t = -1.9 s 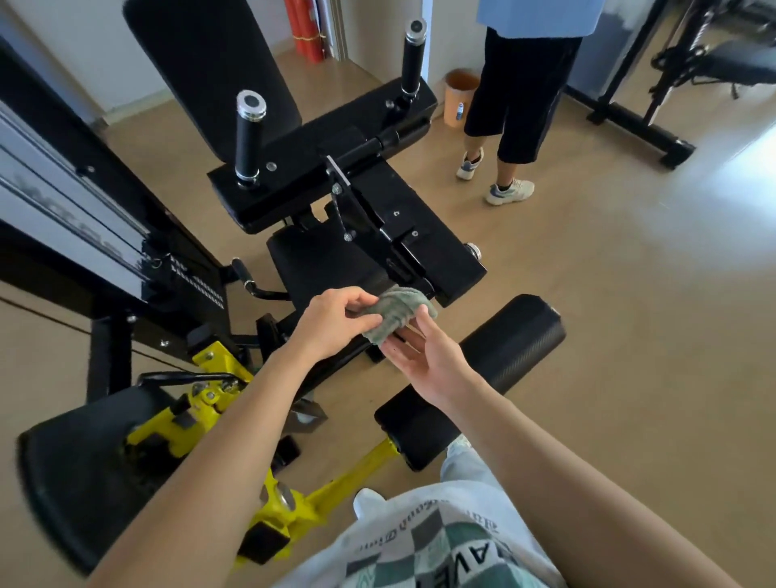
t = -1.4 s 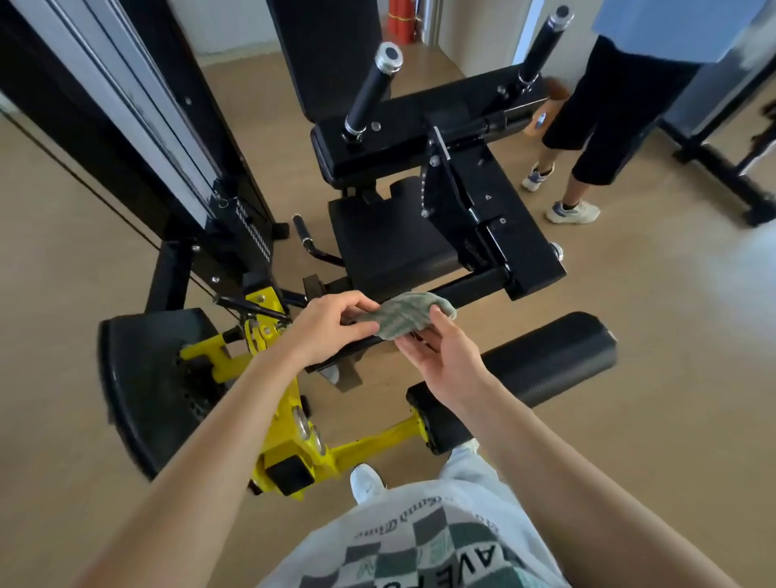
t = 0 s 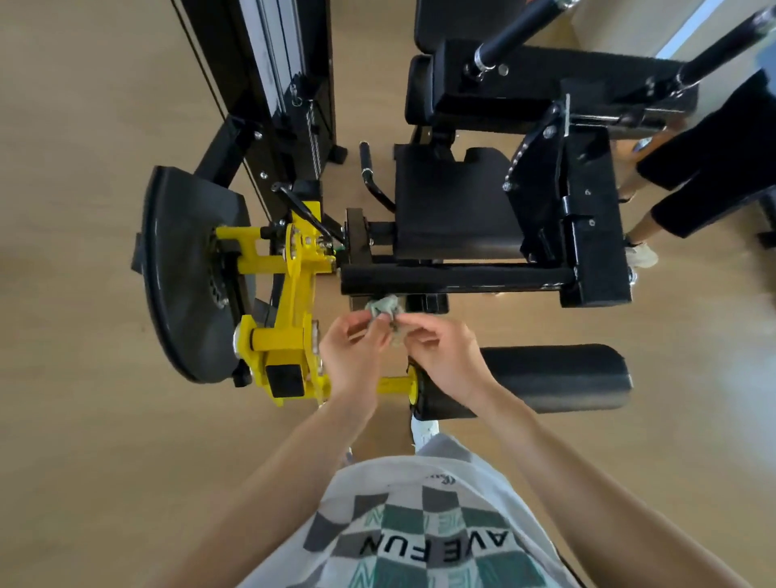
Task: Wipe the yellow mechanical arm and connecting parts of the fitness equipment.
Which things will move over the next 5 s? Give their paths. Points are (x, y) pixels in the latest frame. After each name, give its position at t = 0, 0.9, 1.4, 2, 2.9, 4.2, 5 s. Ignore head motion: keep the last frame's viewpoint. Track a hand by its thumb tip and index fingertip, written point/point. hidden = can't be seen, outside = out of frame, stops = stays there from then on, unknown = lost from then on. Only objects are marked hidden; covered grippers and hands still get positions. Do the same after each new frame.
gray-green cleaning cloth: (386, 308) (367, 325) (371, 329) (391, 306) (356, 317) (334, 282) (409, 263)
left hand: (386, 318)/(375, 316) (366, 326)/(355, 326) (370, 330)/(364, 328) (400, 305)/(388, 311) (350, 322)/(342, 319) (330, 268)/(340, 258) (413, 256)/(425, 258)
right hand: (406, 339)/(395, 316) (412, 292)/(401, 258) (411, 291)/(402, 256) (483, 294)/(460, 251) (413, 296)/(393, 257) (415, 294)/(399, 257) (453, 293)/(469, 265)

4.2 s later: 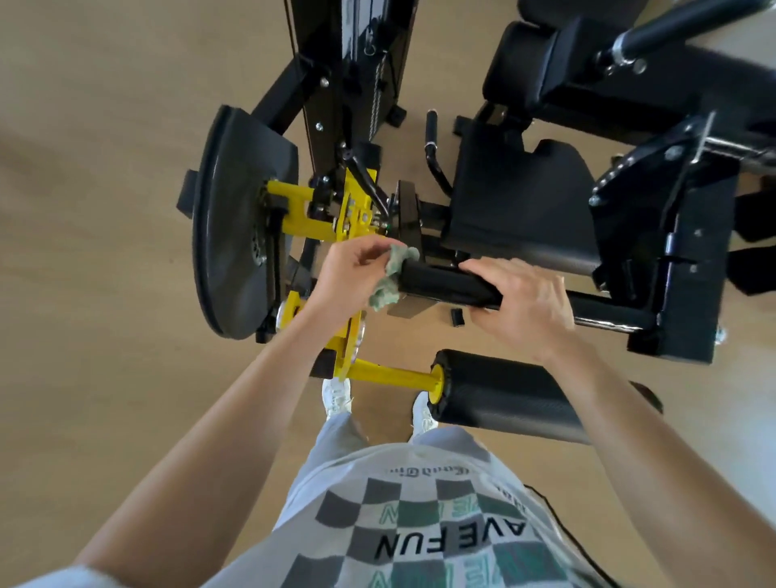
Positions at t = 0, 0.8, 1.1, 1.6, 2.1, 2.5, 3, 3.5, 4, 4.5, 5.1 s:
gray-green cleaning cloth: (392, 276) (476, 271) (405, 260) (417, 267) (416, 247) (426, 262) (417, 241) (424, 264) (430, 278) stops
left hand: (391, 260)/(403, 252) (482, 264)/(494, 269) (413, 256)/(424, 259) (415, 273)/(419, 257) (392, 244)/(408, 237) (416, 266)/(413, 264) (404, 245)/(408, 247) (411, 265)/(419, 265) (429, 250)/(431, 260) (425, 263)/(433, 268) (420, 256)/(428, 247)
right hand: (473, 305)/(466, 262) (517, 314)/(541, 286) (526, 289)/(531, 284) (434, 271)/(422, 254) (434, 251)/(442, 238) (433, 265)/(420, 258) (423, 241)/(417, 236) (434, 271)/(427, 259) (433, 284)/(424, 272) (432, 295)/(423, 286) (431, 279)/(426, 276)

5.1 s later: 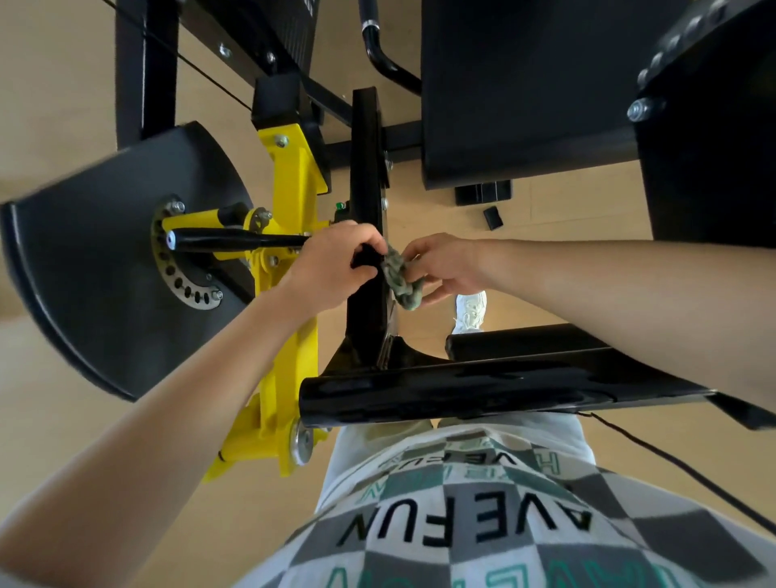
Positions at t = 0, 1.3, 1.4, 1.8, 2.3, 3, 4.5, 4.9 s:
gray-green cleaning cloth: (401, 279) (399, 276) (401, 283) (398, 286) (404, 240) (355, 259) (214, 347) (219, 437)
left hand: (374, 270)/(382, 252) (363, 284)/(380, 263) (364, 285)/(380, 264) (363, 285)/(380, 264) (361, 289)/(369, 273) (353, 315)/(364, 312) (164, 305)/(164, 268) (202, 442)/(205, 427)
right hand: (404, 282)/(399, 274) (385, 247)/(387, 272) (390, 262)/(385, 281) (395, 256)/(391, 283) (397, 225)/(395, 236) (370, 279)/(359, 279) (204, 362)/(204, 347) (246, 445)/(234, 442)

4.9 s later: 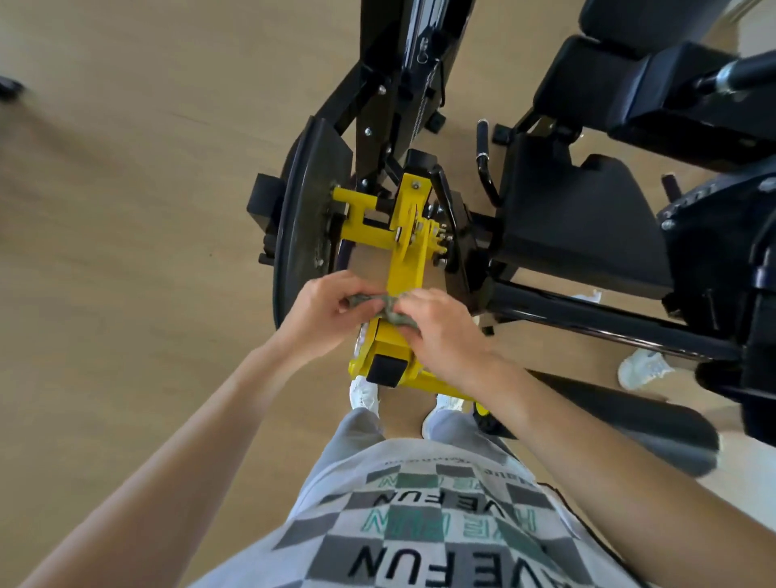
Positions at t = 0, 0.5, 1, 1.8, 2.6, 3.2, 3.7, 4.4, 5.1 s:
gray-green cleaning cloth: (388, 310) (401, 367) (412, 343) (401, 399) (394, 395) (417, 374) (412, 395) (420, 391) (422, 370)
left hand: (378, 307)/(384, 297) (392, 384)/(387, 382) (373, 313)/(380, 298) (383, 411)/(387, 409) (376, 394)/(383, 390) (402, 374)/(404, 373) (399, 387)/(405, 370) (394, 360)/(405, 332) (393, 363)/(404, 332)
right hand: (400, 328)/(395, 320) (417, 387)/(413, 389) (461, 323)/(467, 307) (432, 417)/(419, 406) (408, 408)/(402, 402) (435, 368)/(428, 342) (429, 380)/(433, 356) (410, 410)/(407, 395) (422, 387)/(425, 351)

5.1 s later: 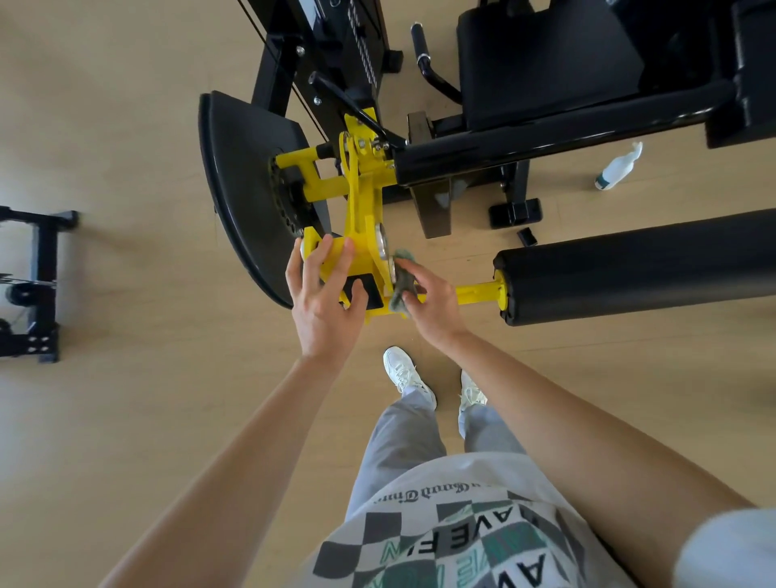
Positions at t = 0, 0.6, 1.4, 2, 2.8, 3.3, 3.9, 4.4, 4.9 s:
gray-green cleaning cloth: (403, 281) (416, 332) (429, 299) (410, 296) (417, 308) (442, 335) (389, 328) (387, 321) (385, 314)
left hand: (354, 279)/(348, 244) (357, 280)/(346, 243) (355, 279)/(345, 242) (353, 279)/(346, 242) (365, 299)/(345, 254) (430, 360)/(418, 332) (385, 328)/(382, 328) (379, 332)/(378, 330) (390, 305)/(386, 314)
right hand: (408, 297)/(398, 262) (425, 328)/(419, 308) (435, 296)/(447, 288) (414, 298)/(415, 286) (414, 306)/(416, 304) (455, 326)/(451, 321) (467, 314)/(448, 276) (469, 307)/(443, 281) (463, 312)/(441, 281)

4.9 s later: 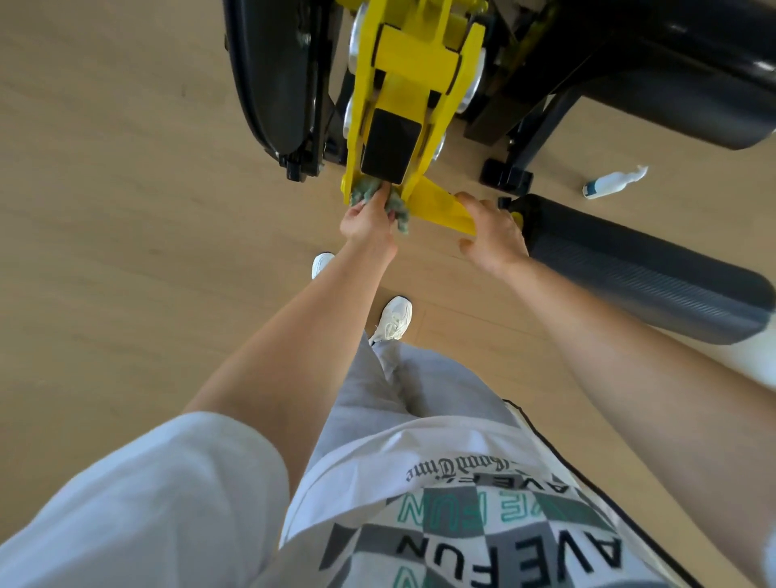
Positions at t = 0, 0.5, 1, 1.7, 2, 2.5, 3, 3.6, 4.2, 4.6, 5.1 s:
gray-green cleaning cloth: (380, 201) (335, 190) (339, 133) (338, 125) (343, 84) (336, 32) outside (388, 89) (479, 215) (450, 189) (460, 184)
left hand: (390, 193)/(382, 202) (328, 198)/(330, 188) (333, 130)/(341, 115) (326, 121)/(341, 107) (339, 100)/(361, 97) (334, 55)/(348, 11) outside (367, 113)/(386, 77) (433, 168)/(446, 138) (410, 164)/(435, 85) (398, 172)/(432, 90)
right hand: (464, 241)/(458, 194) (435, 241)/(447, 183) (392, 161)/(458, 112) (459, 79)/(477, 37) (460, 81)/(475, 36) (457, 86)/(474, 36) (455, 90)/(475, 39) (420, 153)/(483, 64) (479, 245)/(490, 208) (463, 203)/(441, 185) (475, 187)/(452, 176)

